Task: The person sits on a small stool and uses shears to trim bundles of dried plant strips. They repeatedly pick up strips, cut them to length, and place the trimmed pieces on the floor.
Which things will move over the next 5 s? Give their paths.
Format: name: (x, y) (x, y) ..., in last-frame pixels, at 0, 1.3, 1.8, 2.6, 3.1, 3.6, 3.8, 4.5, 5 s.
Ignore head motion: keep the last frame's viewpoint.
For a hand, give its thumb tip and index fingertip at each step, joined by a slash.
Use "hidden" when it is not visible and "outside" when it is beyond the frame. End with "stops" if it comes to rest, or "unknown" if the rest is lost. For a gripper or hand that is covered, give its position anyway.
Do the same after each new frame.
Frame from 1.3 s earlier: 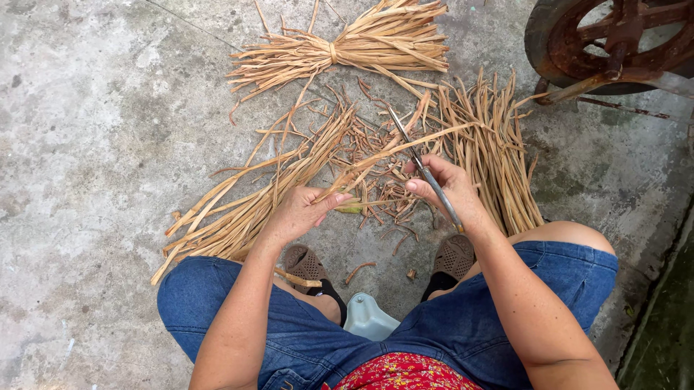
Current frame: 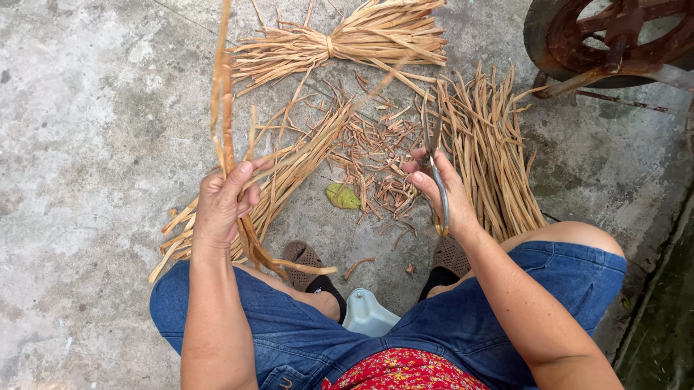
metal shears: (433, 165) (384, 229) (556, 156) (545, 190) (535, 150) (485, 134) (461, 157) (355, 207) (498, 113)
small bunch of dried plant strips: (228, 157) (290, 150) (543, 124) hidden hidden hidden hidden hidden hidden
small bunch of dried plant strips: hidden hidden hidden hidden (253, 202) (227, 180) (221, 176) (303, 153) (339, 168)
left hand: (248, 164)/(264, 166) (314, 148)/(339, 154) (306, 130)/(302, 121) (268, 229)/(246, 205) (257, 210)/(244, 208) (232, 170)/(232, 161) (214, 157)/(215, 145) (317, 162)/(310, 135) (356, 185)/(354, 182)
right hand: (416, 171)/(415, 155) (356, 246)/(366, 219) (529, 160)/(555, 153) (518, 194)/(548, 189) (513, 151)/(534, 141) (463, 146)/(475, 128) (442, 174)/(447, 153) (350, 226)/(353, 193) (459, 137)/(469, 117)

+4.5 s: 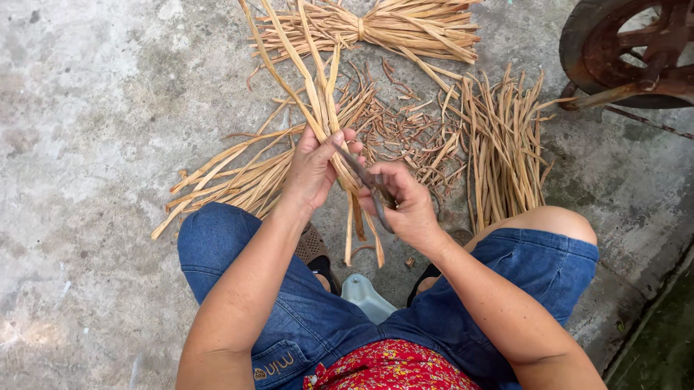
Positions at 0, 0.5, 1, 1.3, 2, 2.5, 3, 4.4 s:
metal shears: (371, 184) (530, 106) (634, 106) (512, 113) (470, 108) (544, 88) (421, 130) (398, 194)
small bunch of dried plant strips: (325, 125) (360, 144) (272, 129) (331, 123) (378, 138) (399, 159) (330, 134) (292, 114)
left hand: (339, 134)/(335, 108) (374, 163)/(372, 161) (279, 113)/(287, 122) (341, 125)/(360, 127) (390, 145)/(400, 136) (404, 164)/(417, 168) (322, 103)/(334, 95) (300, 105)/(318, 114)
right hand: (363, 202)/(371, 169) (486, 125)/(499, 107) (596, 113)/(607, 100) (481, 145)/(481, 125) (448, 132)/(443, 114) (529, 86)/(522, 79) (399, 145)/(405, 133) (375, 204)/(385, 178)

